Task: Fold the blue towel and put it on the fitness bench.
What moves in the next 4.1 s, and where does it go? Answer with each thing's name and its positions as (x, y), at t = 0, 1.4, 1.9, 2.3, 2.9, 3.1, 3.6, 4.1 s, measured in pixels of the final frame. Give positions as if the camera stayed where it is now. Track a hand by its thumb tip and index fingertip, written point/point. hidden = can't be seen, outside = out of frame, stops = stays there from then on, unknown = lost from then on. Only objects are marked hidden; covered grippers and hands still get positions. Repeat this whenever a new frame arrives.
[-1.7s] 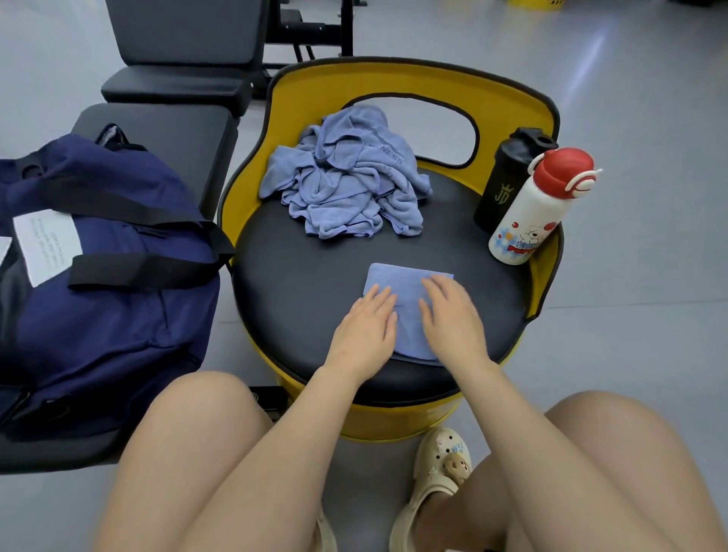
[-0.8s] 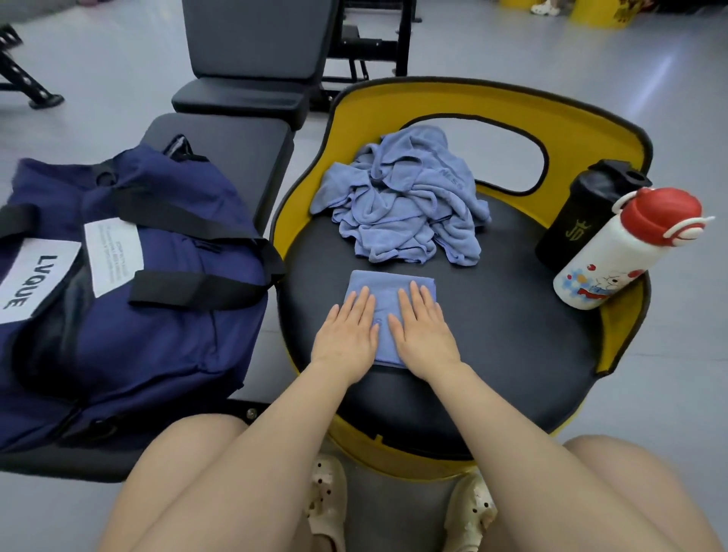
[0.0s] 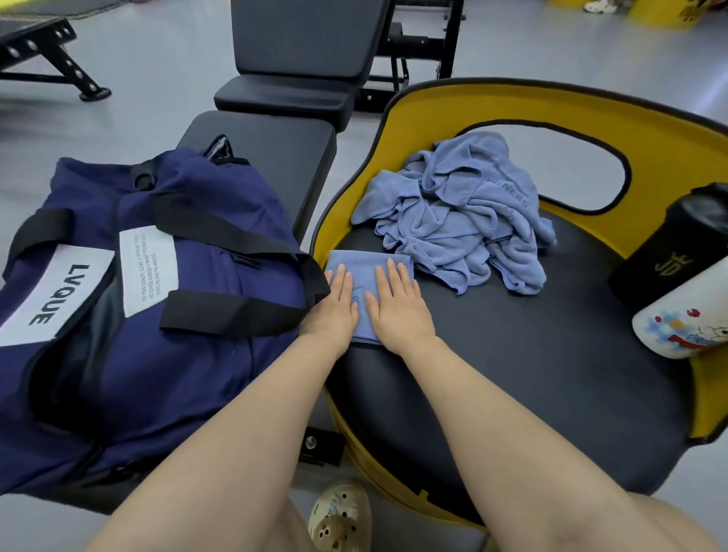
blue towel: (364, 296) (366, 276) stops
blue towel: hidden (467, 173) (549, 123) (685, 92) outside outside outside hidden
left hand: (347, 294)/(336, 264) (460, 172)/(454, 171) (513, 66)/(519, 64) outside outside unknown
right hand: (370, 291)/(383, 262) (479, 170)/(480, 184) (596, 71)/(576, 74) outside unknown

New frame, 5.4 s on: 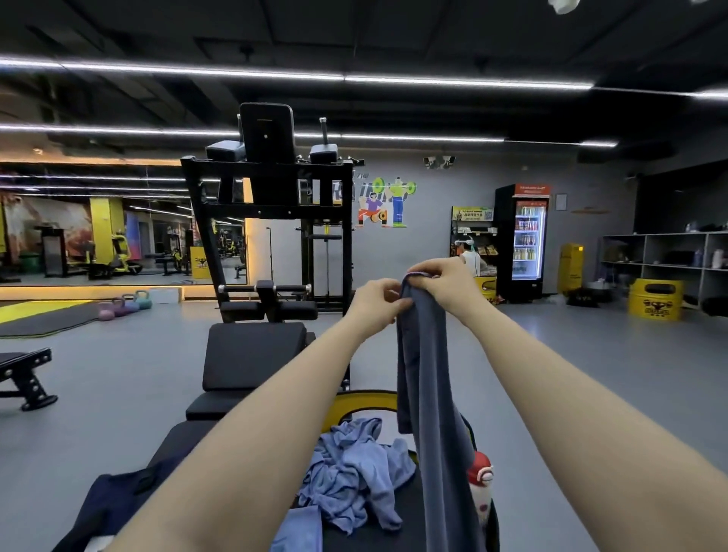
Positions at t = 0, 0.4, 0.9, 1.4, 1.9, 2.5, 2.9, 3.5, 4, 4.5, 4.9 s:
blue towel: (435, 421) (408, 421) (397, 428) (385, 447) (394, 477) (389, 519) (378, 518) outside outside outside outside
left hand: (411, 299)/(408, 292) (403, 318)/(398, 309) (334, 321)/(348, 317) (291, 309)/(306, 304) (293, 294)/(298, 287) (301, 351)/(306, 345) (303, 364)/(313, 363) (294, 436)/(305, 434) outside outside outside
right hand: (409, 276)/(402, 274) (415, 269)/(409, 265) (433, 271)/(430, 267) (464, 274)/(457, 273) (497, 281)/(492, 277) (470, 345)/(467, 344) (449, 363)/(449, 363) (437, 429)/(433, 428) (457, 550)/(451, 546) outside outside

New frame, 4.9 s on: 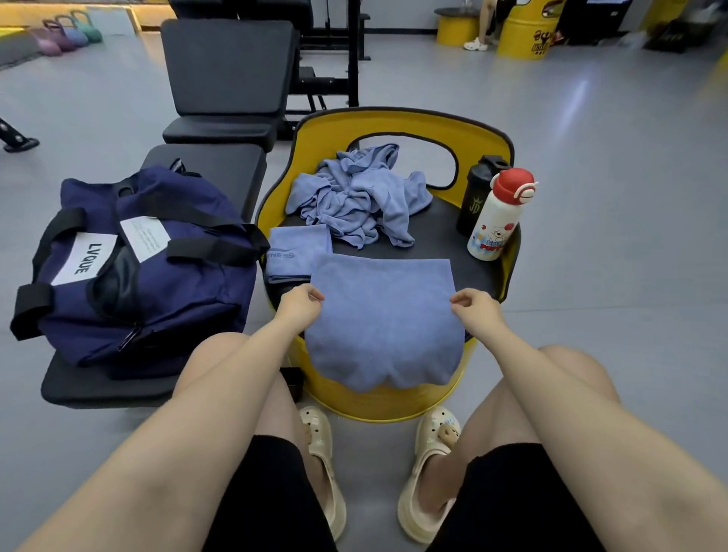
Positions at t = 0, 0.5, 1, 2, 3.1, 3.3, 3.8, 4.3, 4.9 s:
blue towel: (384, 319) (383, 317) (384, 309) (378, 254) (315, 273) (313, 272) (316, 272) (353, 247) (375, 229)
left hand: (313, 301)/(321, 301) (320, 268)/(314, 264) (318, 250)/(319, 249) (283, 189)/(280, 179) (278, 192)/(281, 185) (273, 191)/(274, 184) (260, 190)/(261, 181) (251, 182)/(252, 174) (258, 143)/(258, 135)
right hand: (456, 303)/(450, 301) (443, 272)/(452, 268) (452, 248)/(448, 249) (473, 187)/(475, 180) (395, 284)/(400, 288) (385, 288)/(387, 288) (382, 263)/(379, 257) (445, 196)/(450, 178) (505, 158)/(502, 151)

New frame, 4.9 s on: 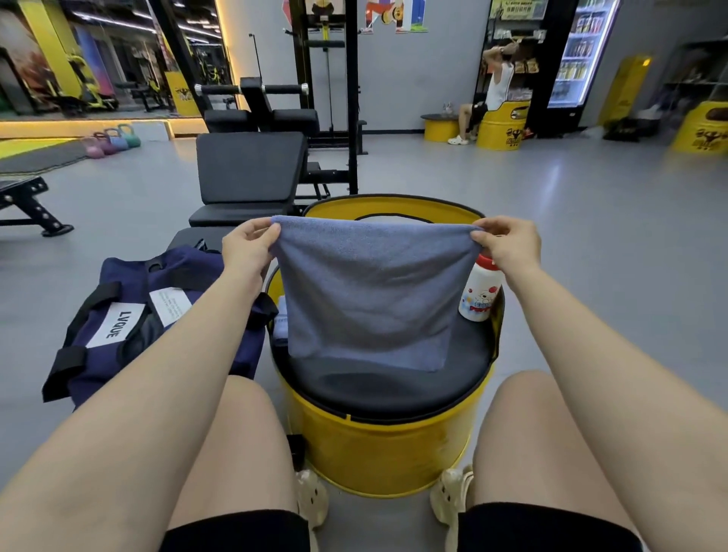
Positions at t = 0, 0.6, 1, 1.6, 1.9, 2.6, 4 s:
blue towel: (371, 293) (391, 317) (400, 333) (382, 347) (377, 341) (379, 368) (377, 379)
left hand: (276, 227)/(276, 221) (296, 240)/(296, 237) (300, 261)/(293, 258) (298, 288)/(306, 278) (298, 282)/(306, 275) (298, 341)/(308, 333) (319, 371)/(319, 361)
right hand: (474, 233)/(471, 228) (506, 250)/(504, 240) (518, 254)/(513, 248) (463, 277)/(458, 275) (446, 264)/(443, 264) (458, 325)/(454, 325) (405, 375)/(405, 356)

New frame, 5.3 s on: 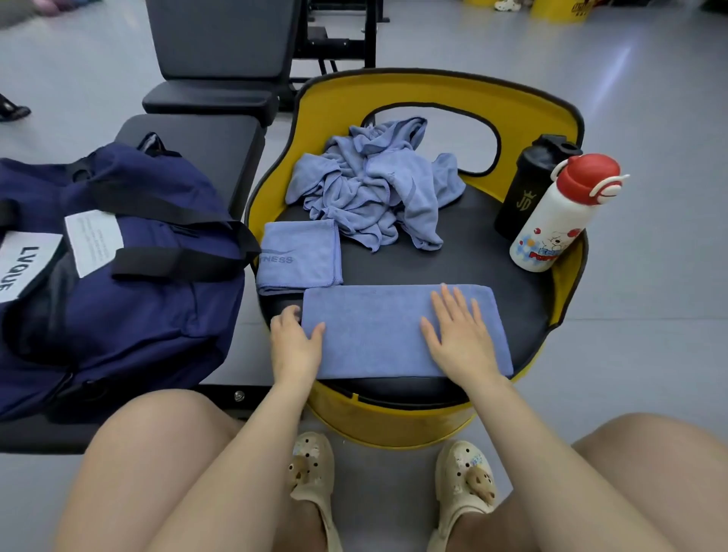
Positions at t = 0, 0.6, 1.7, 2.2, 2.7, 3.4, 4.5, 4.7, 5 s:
blue towel: (396, 331) (371, 334) (401, 325) (417, 332) (412, 330) (415, 332) (304, 236) stops
left hand: (319, 321)/(298, 310) (298, 310)/(283, 300) (354, 356)/(385, 307) (376, 362)/(404, 320) (397, 322)/(389, 289) (385, 317)/(372, 323) (269, 232)/(259, 223) (268, 239)/(257, 224) (277, 239)/(272, 208)
right hand: (426, 317)/(439, 286) (380, 326)/(394, 295) (435, 303)/(433, 295) (458, 324)/(460, 321) (410, 328)/(419, 297) (444, 320)/(463, 317) (327, 223)/(335, 226) (321, 225)/(330, 225) (317, 225)/(331, 202)

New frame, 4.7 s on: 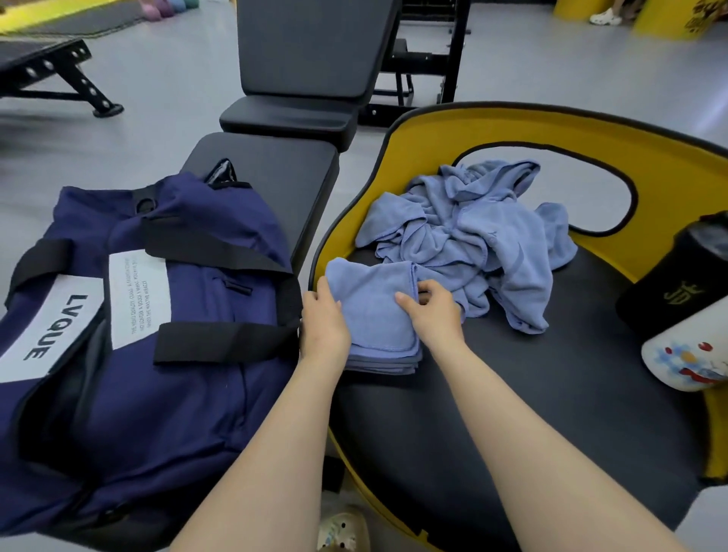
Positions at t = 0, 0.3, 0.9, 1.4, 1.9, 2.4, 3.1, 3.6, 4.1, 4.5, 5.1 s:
blue towel: hidden hidden hidden (508, 244) (502, 235) (494, 221) (603, 39) hidden hidden hidden hidden
left hand: (335, 297)/(324, 275) (346, 301)/(345, 261) (362, 306)/(351, 275) (456, 295)/(450, 262) (482, 250)/(476, 247) (493, 190)/(493, 189) outside unknown
right hand: (399, 289)/(409, 288) (395, 291)/(414, 261) (397, 308)/(420, 275) (497, 291)/(513, 258) (504, 263)/(509, 233) (498, 228)/(497, 213) outside unknown

